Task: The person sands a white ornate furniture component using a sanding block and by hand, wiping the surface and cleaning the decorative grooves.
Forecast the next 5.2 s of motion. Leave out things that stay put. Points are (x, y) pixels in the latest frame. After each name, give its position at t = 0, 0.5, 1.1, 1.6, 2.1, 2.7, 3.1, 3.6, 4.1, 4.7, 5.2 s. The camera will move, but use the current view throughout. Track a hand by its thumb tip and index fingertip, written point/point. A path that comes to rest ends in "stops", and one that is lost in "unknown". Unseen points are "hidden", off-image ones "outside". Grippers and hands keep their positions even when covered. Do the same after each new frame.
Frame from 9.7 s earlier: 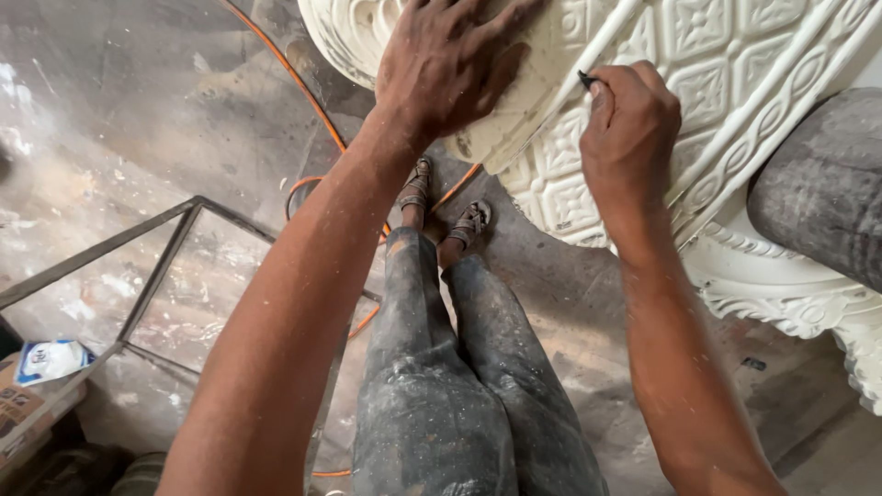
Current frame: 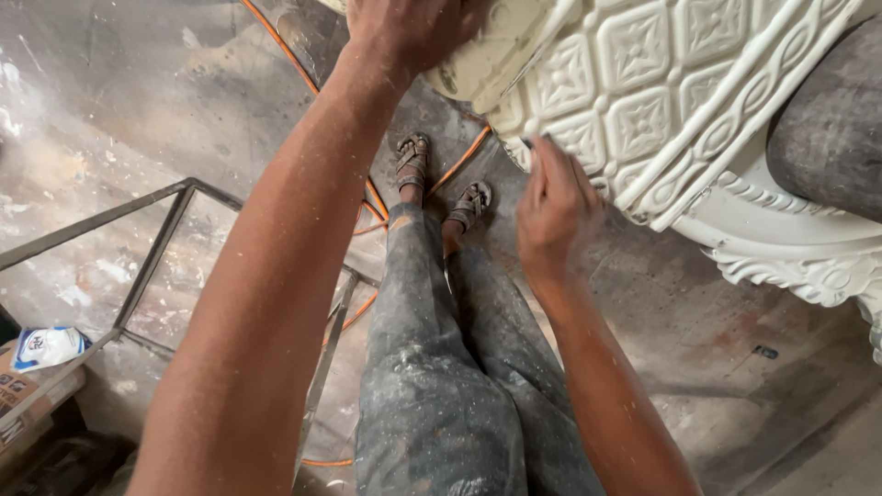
small dark folded sandpaper: (529, 142) (547, 188) (550, 214) (530, 175) (565, 170) (613, 172) (612, 170) (614, 177) (561, 188) (585, 181) (641, 166)
right hand: (540, 166)/(542, 150) (544, 200)/(542, 187) (552, 221)/(553, 204) (562, 194)/(547, 170) (729, 120)/(752, 86) (723, 122)/(777, 78) (726, 126)/(785, 82) (719, 126)/(782, 85) (716, 122)/(781, 80) (717, 125)/(780, 88) (719, 119)/(789, 83)

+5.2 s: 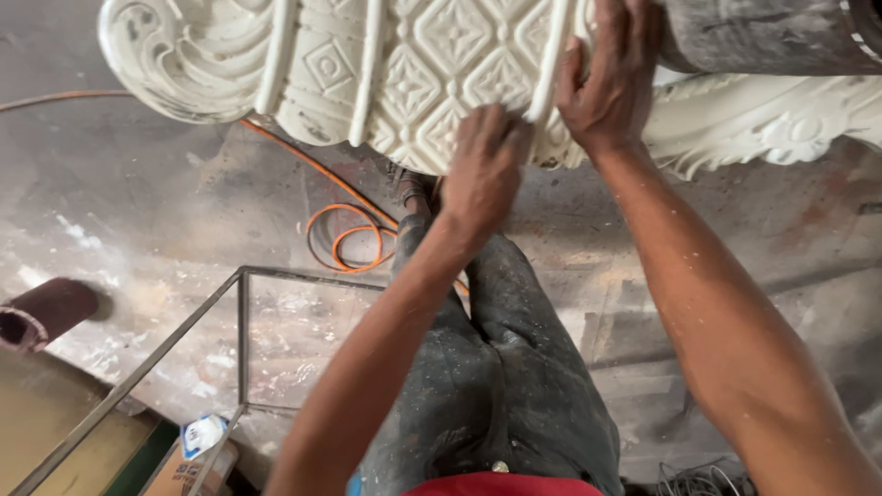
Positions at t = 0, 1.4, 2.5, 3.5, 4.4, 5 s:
small dark folded sandpaper: (515, 118) (382, 140) (405, 115) (416, 109) (433, 64) (444, 63)
left hand: (518, 145)/(522, 120) (382, 166)/(390, 142) (397, 142)/(410, 121) (411, 141)/(423, 103) (427, 81)/(439, 67) (442, 85)/(453, 64)
right hand: (575, 40)/outside (583, 35)/outside (585, 36)/outside (587, 37)/outside (594, 41)/outside (592, 34)/outside

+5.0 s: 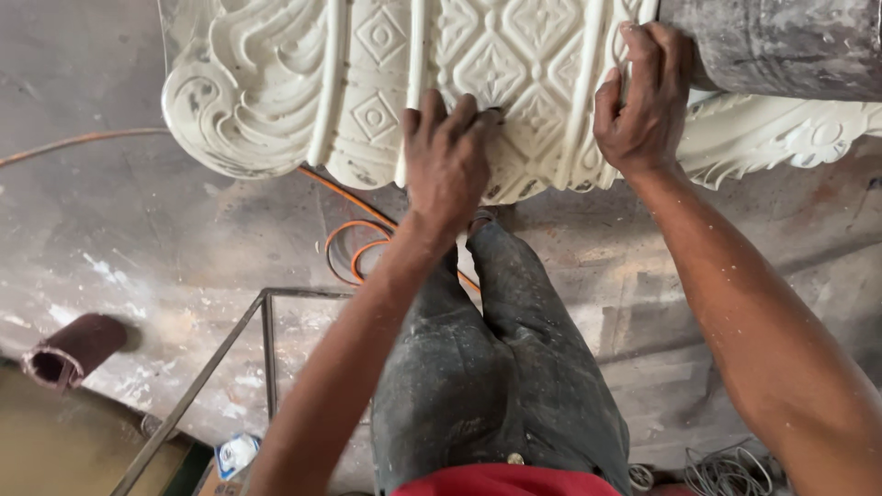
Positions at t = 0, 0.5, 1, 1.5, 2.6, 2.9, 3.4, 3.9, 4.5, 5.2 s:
small dark folded sandpaper: (489, 112) (501, 100) (528, 77) (544, 61) (583, 25) (551, 50) (464, 67) (430, 83) (429, 76) (450, 59)
left hand: (487, 131)/(498, 112) (504, 128)/(514, 98) (520, 111)/(529, 78) (540, 81)/(552, 57) (581, 58)/(587, 26) (561, 79)/(570, 44) (466, 98)/(480, 72) (441, 104)/(442, 93) (435, 103)/(439, 80) (456, 83)/(462, 55)

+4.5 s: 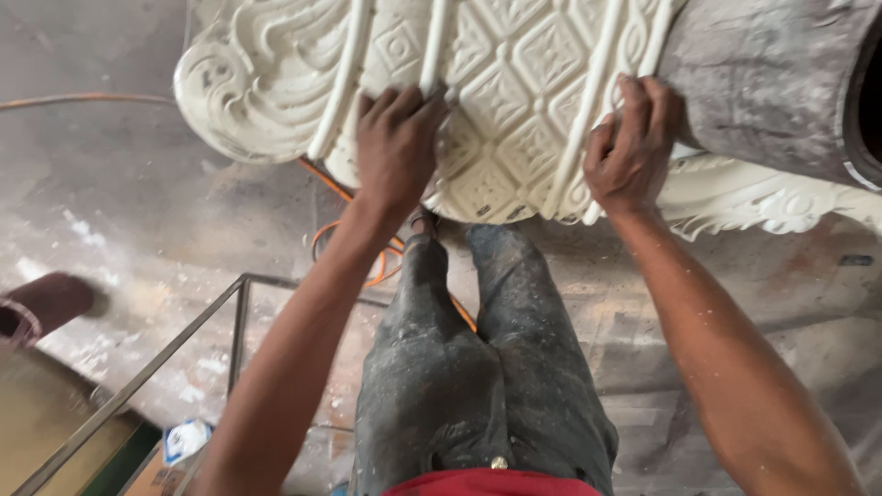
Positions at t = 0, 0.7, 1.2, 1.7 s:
small dark folded sandpaper: (441, 91) (463, 78) (461, 83) (495, 38)
left hand: (442, 117)/(450, 96) (465, 101)/(475, 76) (466, 98)/(479, 73) (487, 62)/(500, 50)

